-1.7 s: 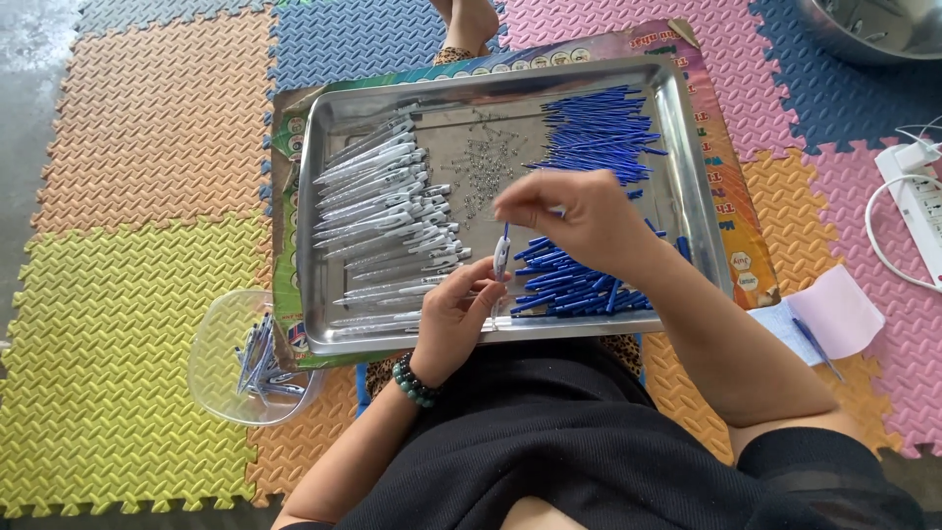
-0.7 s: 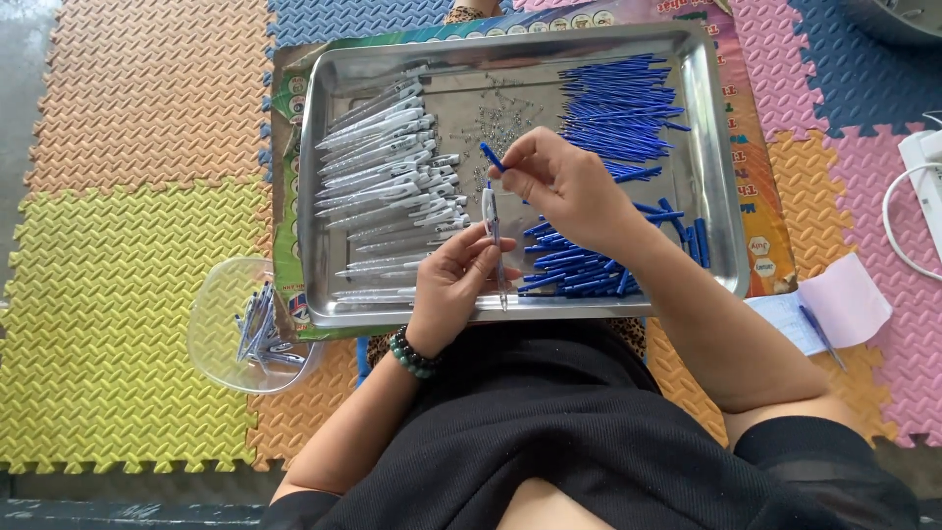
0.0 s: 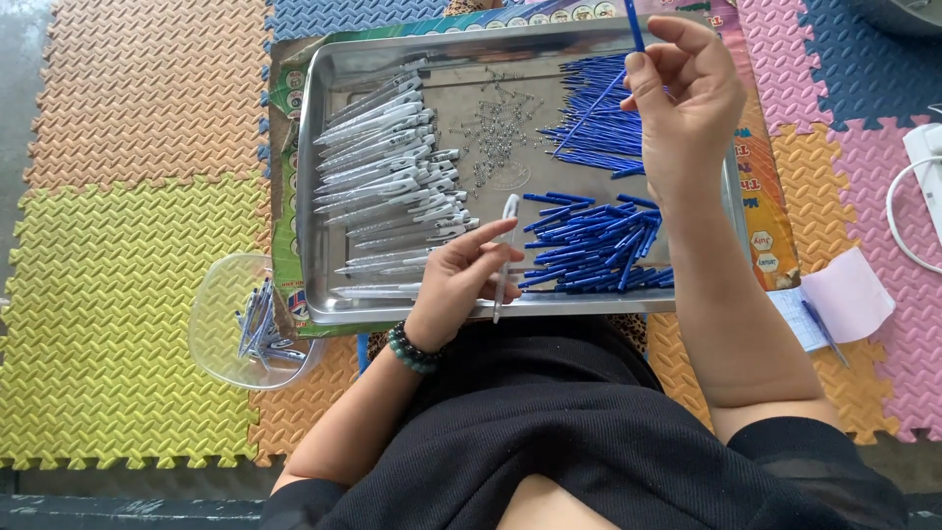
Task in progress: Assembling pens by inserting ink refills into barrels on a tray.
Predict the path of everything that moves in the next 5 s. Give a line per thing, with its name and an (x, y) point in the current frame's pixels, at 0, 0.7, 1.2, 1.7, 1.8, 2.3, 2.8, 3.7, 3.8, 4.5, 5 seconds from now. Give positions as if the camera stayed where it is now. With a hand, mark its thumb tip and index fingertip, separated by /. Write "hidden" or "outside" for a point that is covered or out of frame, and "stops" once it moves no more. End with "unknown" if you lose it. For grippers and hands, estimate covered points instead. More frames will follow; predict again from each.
clear pen barrel with white clip: (503, 258) (474, 235) (458, 217) (489, 235) (497, 240) stops
thin blue ink refill: (590, 112) (591, 134) hidden hidden hidden hidden (553, 128) (508, 201) (502, 242) hidden hidden
blue plastic pen plunger: (634, 26) (626, 49) hidden hidden hidden hidden hidden (545, 163) (545, 163) (500, 184) (522, 186)
small metal spring: hidden hidden (522, 190) (515, 148) (505, 175) hidden hidden hidden hidden hidden hidden
left hand: (502, 251)/(510, 216) (479, 239)/(434, 172) (456, 217)/(458, 186) (494, 244)/(490, 209) (504, 250)/(501, 214) stops
right hand: (626, 63)/(650, 25) (626, 86)/(651, 48) (526, 194)/(534, 187) (516, 152)/(518, 147) (512, 169)/(512, 163) (579, 162)/(583, 161) (553, 139)/(563, 101) (535, 140)/(526, 136) (550, 146)/(547, 146) (520, 180)/(507, 177) (534, 178)/(523, 173)

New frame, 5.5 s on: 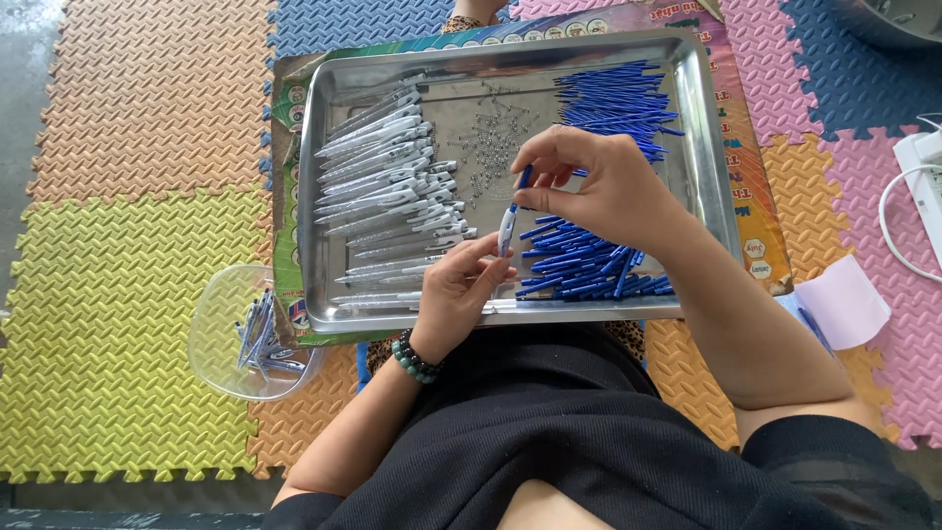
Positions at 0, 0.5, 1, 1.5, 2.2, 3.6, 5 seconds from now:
clear pen barrel with white clip: (500, 256) (499, 259) (498, 257) (497, 259) (215, 221) hidden hidden
clear pen barrel with white clip: hidden hidden hidden hidden (398, 305) (402, 313) (496, 252)
blue plastic pen plunger: (523, 184) (512, 196) (502, 216) hidden hidden hidden hidden
left hand: (504, 264)/(504, 227) (502, 263)/(501, 228) (504, 260)/(502, 228) (503, 261)/(501, 228) (229, 249)/(206, 223) (398, 321)/(394, 311) (491, 259)/(494, 222)
right hand: (523, 196)/(513, 167) (525, 181)/(511, 172) (510, 200)/(502, 198) (508, 204)/(506, 204) (524, 184)/(537, 183) (555, 196)/(550, 182) (610, 157)/(608, 153)

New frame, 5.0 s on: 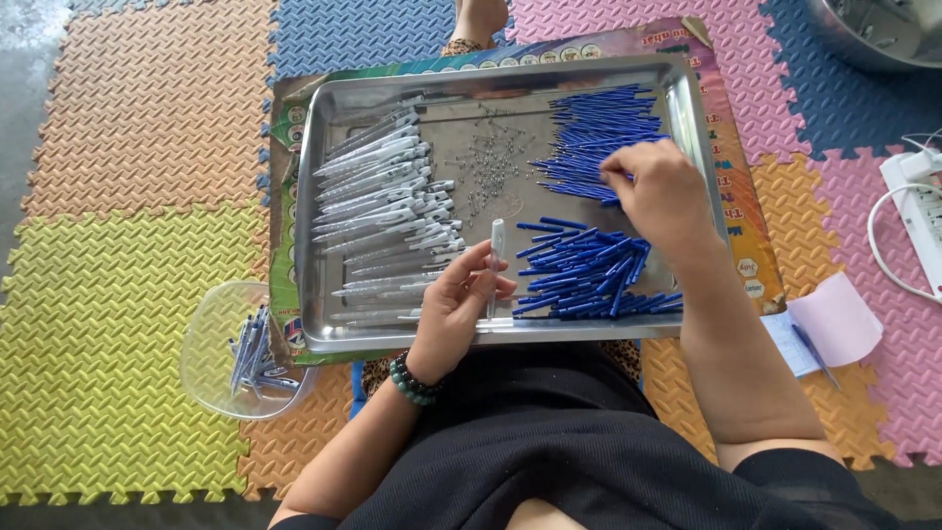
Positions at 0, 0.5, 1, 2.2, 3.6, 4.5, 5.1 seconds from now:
thin blue ink refill: hidden hidden hidden hidden (545, 197) (543, 211) (499, 282)
pile of blue pen plungers: (583, 271) (583, 271) (583, 271) (527, 205) (513, 223) stops
left hand: (490, 276)/(493, 240) (493, 275)/(495, 236) (491, 275)/(495, 238) (474, 270)/(473, 231) (489, 272)/(496, 239) (499, 282)/(509, 245) (496, 280)/(506, 245)
right hand: (606, 176)/(604, 172) (596, 188)/(600, 186) (605, 179)/(602, 176) (516, 239)/(507, 202) (572, 201)/(556, 188) (587, 183)/(563, 188) (608, 173)/(598, 184)

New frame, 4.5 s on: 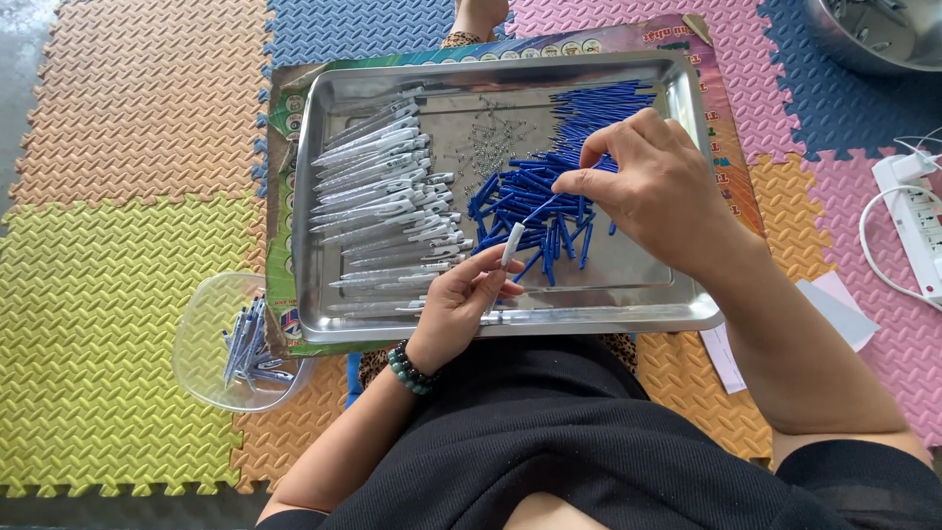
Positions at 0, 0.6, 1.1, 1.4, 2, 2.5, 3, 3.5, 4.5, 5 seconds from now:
thin blue ink refill: (545, 205) (499, 276) hidden hidden hidden hidden hidden hidden hidden hidden
blue plastic pen plunger: hidden (599, 207) (573, 182) (538, 186) (523, 202) (515, 211) (510, 207) (511, 208) (510, 212) (498, 227)
right hand: (589, 177)/(565, 182) (609, 168)/(598, 179) (575, 190)/(570, 147) (544, 190)/(543, 151) (527, 197)/(527, 170) (521, 195)/(517, 187) (521, 190)/(508, 182) (517, 187)/(510, 181) (518, 197)/(504, 190) (507, 218)/(493, 207)

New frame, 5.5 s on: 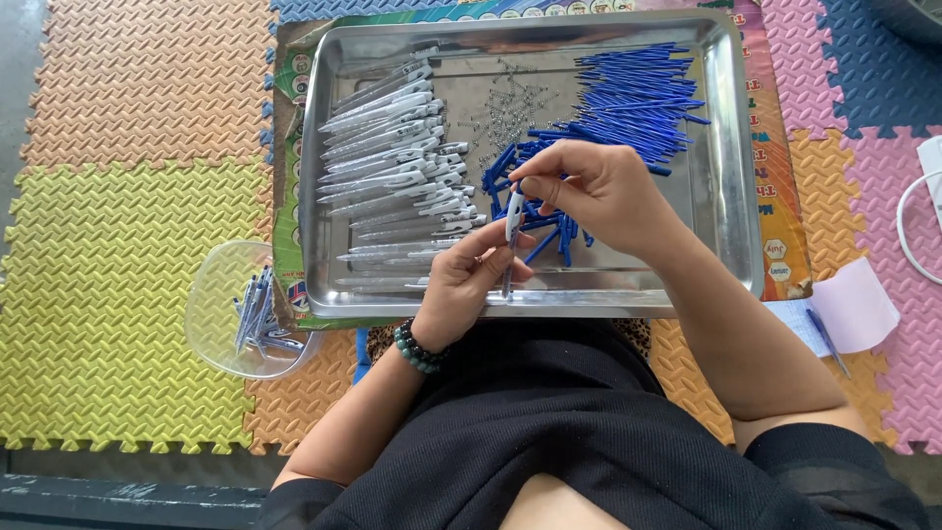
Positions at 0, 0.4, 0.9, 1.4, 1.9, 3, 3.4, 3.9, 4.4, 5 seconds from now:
clear pen barrel with white clip: (509, 244) (512, 247) (269, 206) hidden hidden hidden hidden hidden hidden hidden
left hand: (504, 250)/(513, 215) (508, 250)/(517, 219) (296, 236)/(276, 208) (188, 262)/(161, 242) (404, 257)/(416, 239) (506, 259)/(503, 230) (515, 266)/(513, 238) (516, 268)/(513, 240) (517, 269)/(514, 241) (511, 265)/(510, 223)
right hand: (527, 179)/(519, 175) (530, 182)/(527, 185) (596, 105)/(590, 92) (547, 124)/(554, 120) (544, 133)/(555, 125) (513, 223)/(507, 200) (524, 225)/(529, 191) (535, 237)/(540, 212) (539, 244)/(539, 228) (673, 158)/(679, 120)

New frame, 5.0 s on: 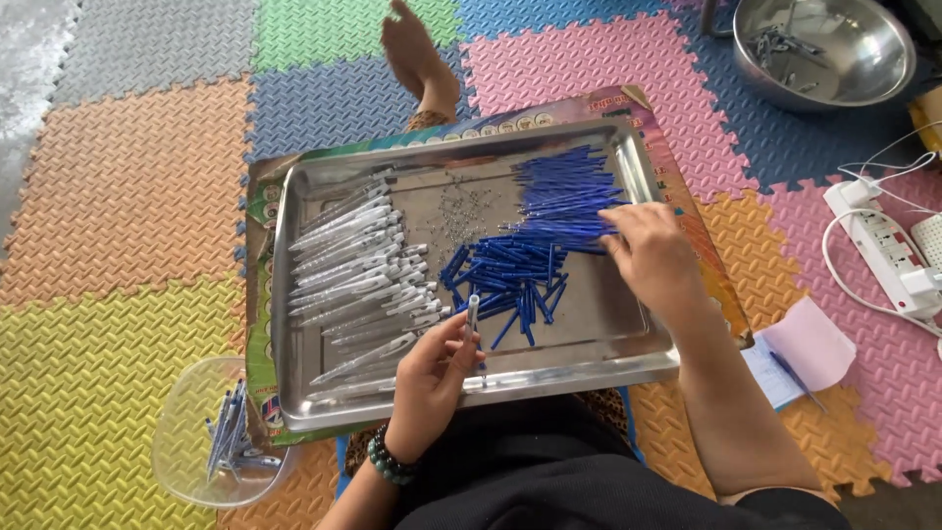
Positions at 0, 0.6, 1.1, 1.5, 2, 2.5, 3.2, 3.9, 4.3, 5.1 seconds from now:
thin blue ink refill: hidden (562, 232) (556, 224) (564, 229) (568, 231) (569, 230) (568, 232) (570, 236) (558, 257) (515, 285)
left hand: (476, 350)/(470, 312) (472, 351)/(468, 313) (475, 347)/(473, 311) (479, 352)/(473, 315) (480, 353)/(475, 318) (481, 353)/(476, 317) (476, 351)/(467, 311) (474, 353)/(463, 308) (471, 349)/(445, 291) (484, 352)/(475, 309)
right hand: (605, 240)/(603, 210) (603, 249)/(608, 242) (592, 233)/(595, 231) (602, 230)/(609, 221) (606, 228)/(614, 221) (608, 229)/(616, 220) (607, 228)/(613, 222) (608, 228)/(616, 222) (590, 250)/(595, 240) (552, 252)/(558, 249)

